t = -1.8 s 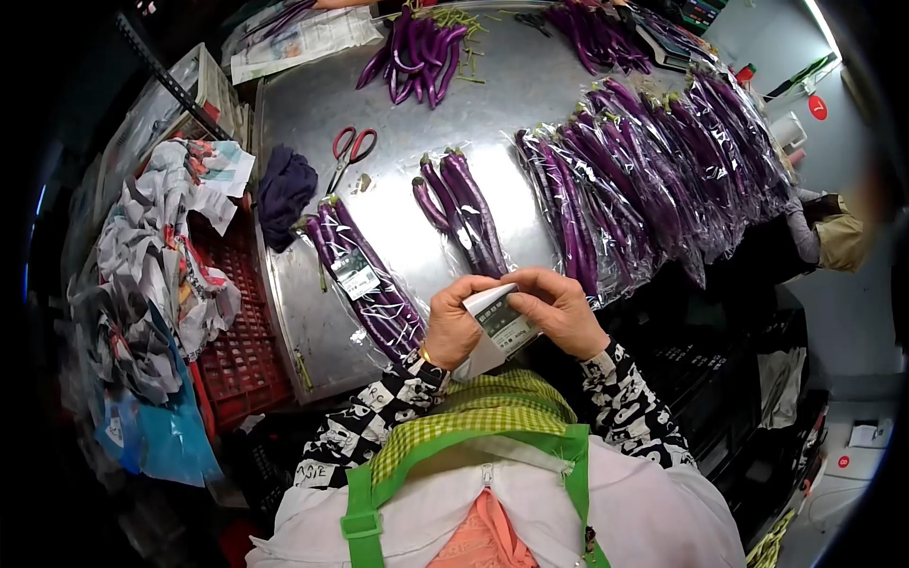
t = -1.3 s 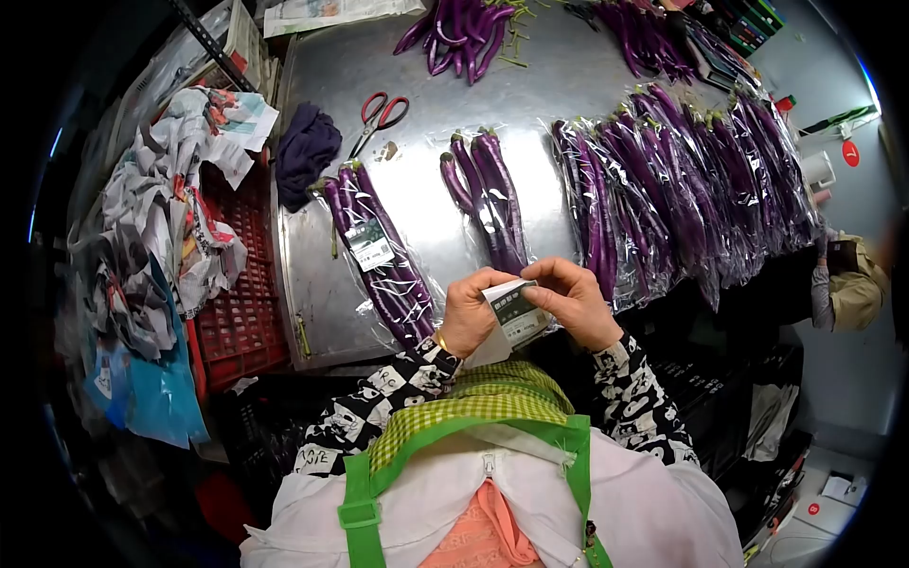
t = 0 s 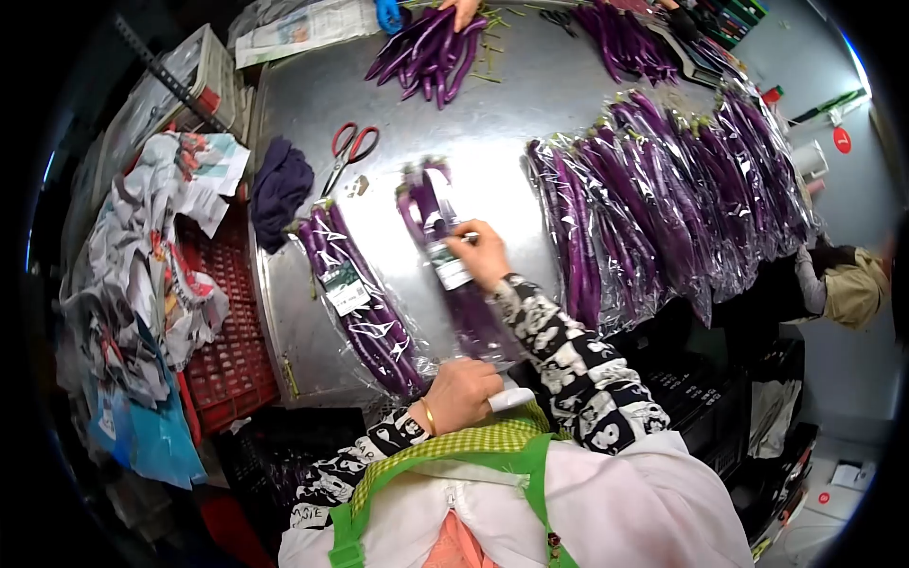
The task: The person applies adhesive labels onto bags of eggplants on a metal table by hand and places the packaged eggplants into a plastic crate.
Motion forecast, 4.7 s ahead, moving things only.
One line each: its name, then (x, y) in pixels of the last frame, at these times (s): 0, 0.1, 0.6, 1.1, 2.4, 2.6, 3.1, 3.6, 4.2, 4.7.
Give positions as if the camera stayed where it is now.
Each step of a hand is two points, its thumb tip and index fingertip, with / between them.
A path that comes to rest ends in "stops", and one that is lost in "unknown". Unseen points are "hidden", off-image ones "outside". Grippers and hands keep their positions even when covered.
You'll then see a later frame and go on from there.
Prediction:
strip of adhesive labels: (511, 399) (522, 406) (510, 369) (508, 348) (477, 366) (456, 373) (542, 369) (550, 381) (553, 404) (535, 366)
bag of eggplants: (452, 258) (414, 275) (380, 289) stops
bag of eggplants: (562, 227) (562, 227) (546, 224) (491, 249) (493, 224) (463, 220) (423, 263) stops
bag of eggplants: hidden hidden hidden hidden hidden hidden (680, 194) (657, 204) (628, 207) (496, 268)
green and white label: (449, 264) (415, 278) (381, 289) stops
green and white label: hidden hidden hidden (522, 345) (501, 240) (464, 231) (421, 268) stops
green and white label: hidden hidden hidden hidden hidden hidden hidden (568, 380) (552, 373) (541, 368)
left hand: (494, 398)/(489, 393) (502, 399)/(497, 395) (513, 349)/(505, 345) (506, 314)/(509, 313) (459, 354)/(465, 350) (443, 373)/(440, 368) (549, 367)/(553, 342) (560, 365)/(568, 351) (560, 404)/(570, 395) (539, 353)/(541, 347)
right hand: (445, 244)/(453, 231) (418, 255)/(431, 227) (547, 298)/(565, 248) (530, 328)/(528, 301) (514, 281)/(523, 234) (477, 281)/(488, 233) (655, 235)/(696, 217) (648, 235)/(671, 213) (613, 258)/(633, 236) (556, 322)/(540, 310)

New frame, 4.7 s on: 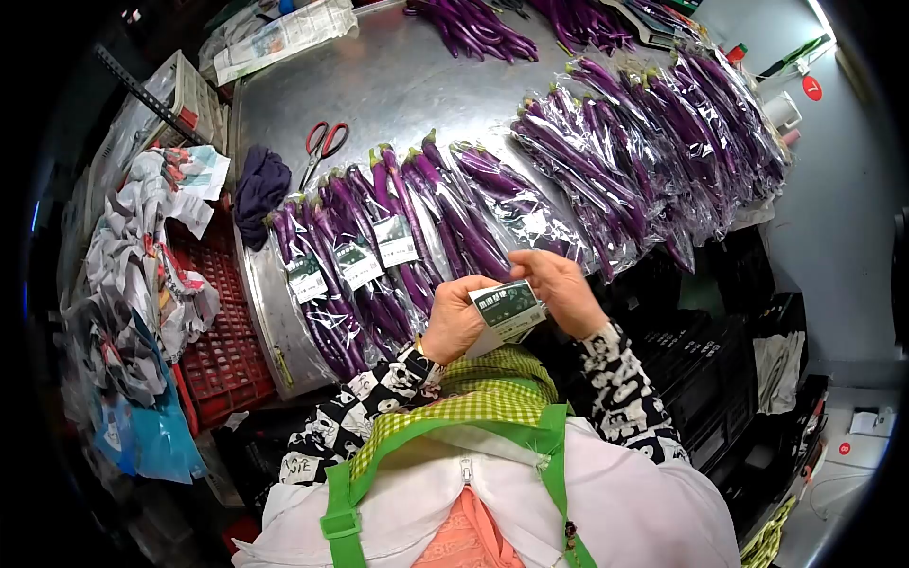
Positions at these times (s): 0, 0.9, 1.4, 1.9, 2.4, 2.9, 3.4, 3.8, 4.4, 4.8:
strip of adhesive labels: (506, 312) (493, 320) (486, 340) (507, 370) (500, 345) (469, 320) (455, 326) (474, 365) (519, 354) (549, 335)
bag of eggplants: (523, 207) (523, 207) (506, 194) (543, 154) (434, 245) (438, 236) stops
bag of eggplants: hidden hidden hidden hidden hidden (554, 171) (554, 171) (554, 171) (575, 161) (580, 164)
green and white label: (508, 308) (492, 272) (474, 226) stops
green and white label: hidden hidden hidden hidden hidden (479, 314) (465, 317) (441, 257) (443, 242) (443, 242)
left hand: (508, 297)/(510, 293) (491, 338)/(477, 342) (481, 341)/(474, 341) (515, 378)/(512, 363) (499, 338)/(502, 322) (468, 297)/(470, 300) (452, 309)/(452, 316) (459, 369)/(443, 368) (497, 362)/(494, 354) (532, 329)/(541, 312)
right hand: (521, 266)/(506, 259) (490, 244)/(490, 240) (524, 231)/(527, 184) (575, 195)/(571, 187) (504, 261)/(509, 257) (479, 309)/(468, 284) (463, 293)/(457, 282) (432, 223)/(430, 224) (578, 192)/(611, 164) (588, 180)/(605, 177)

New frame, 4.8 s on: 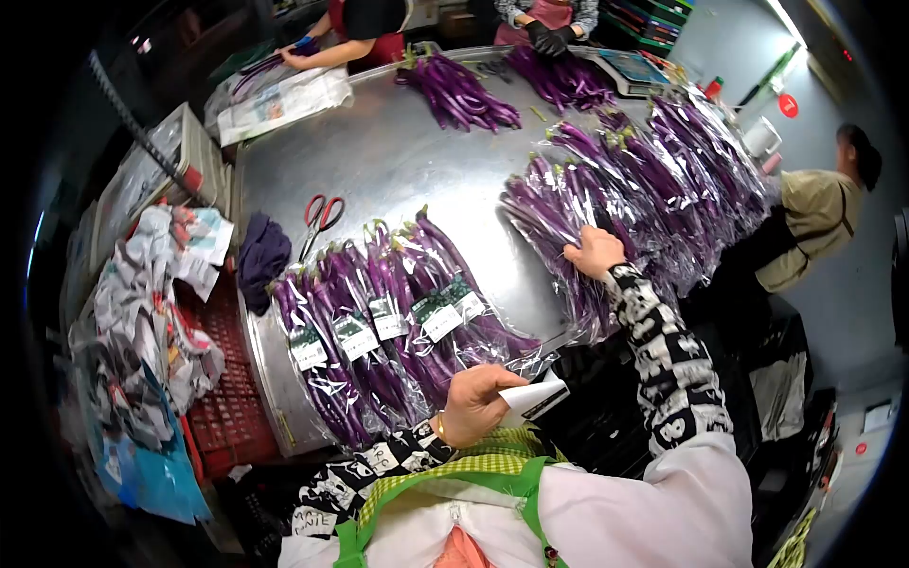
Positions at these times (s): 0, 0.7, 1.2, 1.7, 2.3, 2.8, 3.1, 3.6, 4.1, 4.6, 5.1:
strip of adhesive labels: (531, 400) (456, 424) (402, 409) (416, 420) (472, 433) (533, 400) (523, 365) (523, 382) (523, 391) (531, 398) (555, 427)
bag of eggplants: (560, 234) (369, 313) (369, 324) stops
bag of eggplants: hidden (543, 257) (543, 257) (543, 257) (559, 232) (531, 279) (534, 268) stops
green and white label: hidden (455, 419) (398, 399) (372, 356) (375, 327) stops
green and white label: hidden hidden hidden hidden hidden hidden hidden (539, 383) (534, 380) (524, 264) (523, 260)
left hand: (516, 396)/(522, 381) (440, 407)/(439, 393) (386, 379)/(387, 377) (408, 435)/(404, 438) (485, 432)/(483, 422) (548, 388)/(548, 382) (541, 357)/(535, 350) (492, 347)/(514, 321) (528, 366)/(524, 358) (516, 397)/(510, 394) (556, 430)/(542, 424)
right hand: (569, 248)/(586, 242) (396, 360)/(414, 341) (391, 387)/(380, 369) (362, 330)/(367, 323) (563, 284)/(591, 257) (554, 321)/(558, 309) (555, 341)/(557, 305) (537, 367)/(530, 336) (541, 366)/(541, 358) (521, 256)/(533, 237) (526, 263)/(527, 264)

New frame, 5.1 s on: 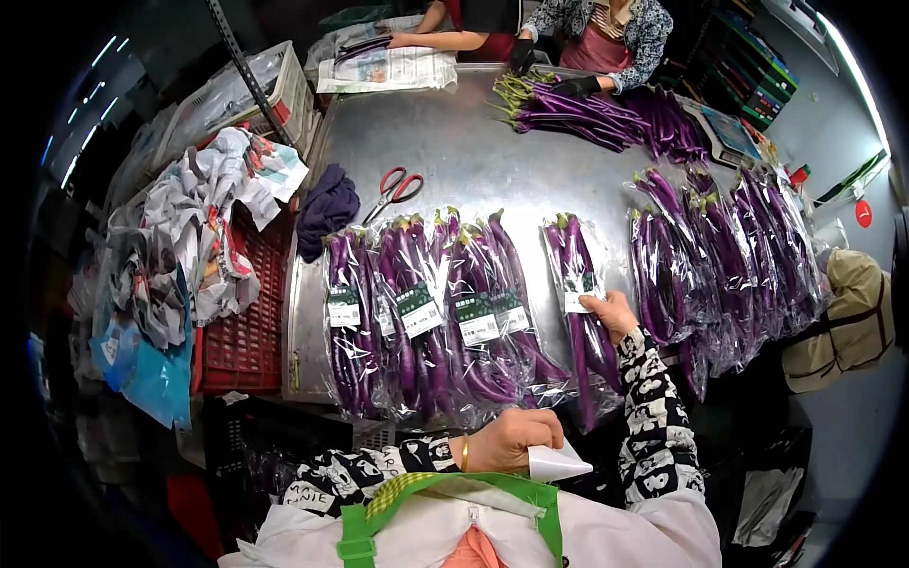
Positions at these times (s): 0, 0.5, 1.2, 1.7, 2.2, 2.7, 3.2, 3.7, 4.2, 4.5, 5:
strip of adhesive labels: (557, 463) (532, 497) (604, 454) (587, 459) (590, 451) (595, 406) (570, 391) (592, 405) (603, 393) (589, 386) (607, 403)
bag of eggplants: (582, 305) (448, 302) (450, 295) stops
bag of eggplants: hidden hidden (730, 262) (735, 241) (567, 301) stops
green and white label: (579, 293) (437, 309) (449, 294) stops
green and white label: hidden hidden hidden hidden hidden hidden hidden hidden (599, 397) (619, 362) (573, 305)
left hand: (556, 466)/(546, 456) (540, 498)/(554, 480) (612, 443)/(631, 431) (588, 456)/(595, 445) (582, 443)/(597, 428) (609, 379)/(617, 362) (541, 373)/(551, 360) (594, 384)/(599, 366) (616, 384)/(610, 376) (593, 385)/(588, 381) (601, 403)/(596, 397)
right hand: (581, 296)/(581, 298) (459, 310)/(481, 301) (727, 312)/(746, 308) (754, 253)/(763, 254) (573, 369)/(572, 361) (624, 443)/(616, 390) (612, 460)/(608, 442) (613, 405)/(613, 376) (626, 384)/(626, 374) (637, 339)/(643, 334) (586, 276)/(606, 249)

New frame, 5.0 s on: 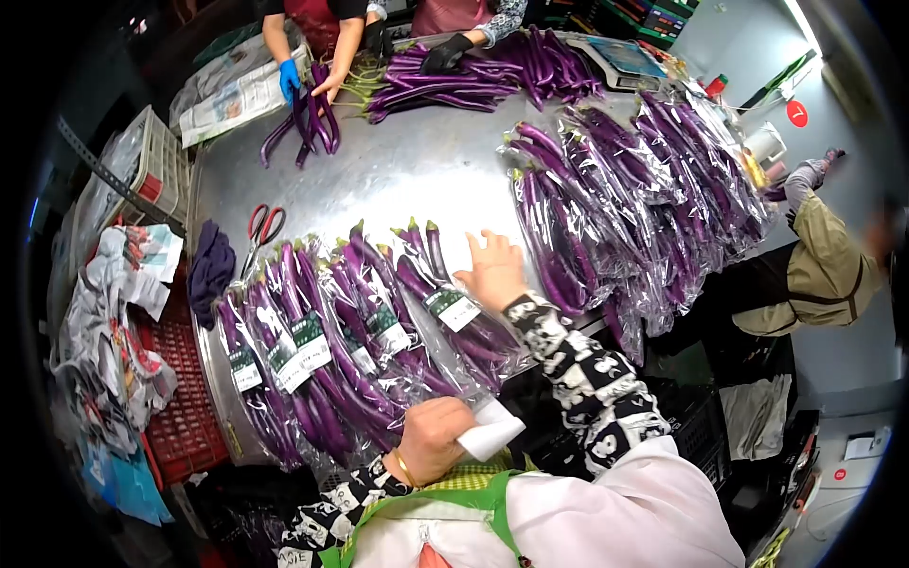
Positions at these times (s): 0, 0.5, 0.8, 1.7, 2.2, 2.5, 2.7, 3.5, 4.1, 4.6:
strip of adhesive labels: (490, 430) (493, 436) (493, 439) (484, 470) (432, 419) (431, 424) (429, 426) (419, 438) (445, 477) (568, 405)
bag of eggplants: (565, 173) (586, 174) (613, 160) (422, 313) (414, 308) stops
green and white label: hidden hidden hidden hidden (441, 412) (442, 418) (439, 419) (427, 427) (421, 316) (420, 313)
left hand: (484, 430)/(474, 426) (494, 442)/(488, 433) (494, 445)/(488, 438) (484, 468)/(489, 456) (428, 392)/(433, 382) (434, 401)/(436, 399) (430, 401)/(430, 402) (421, 411)/(414, 415) (442, 489)/(436, 479) (567, 382)/(557, 363)
right hand: (460, 273)/(477, 236) (615, 195)/(627, 199) (629, 194)/(635, 197) (469, 301)/(483, 306) (451, 388)/(439, 362) (445, 404)/(440, 389) (443, 398)/(439, 385) (428, 412)/(425, 395) (416, 302)/(429, 278) (617, 380)/(596, 394)

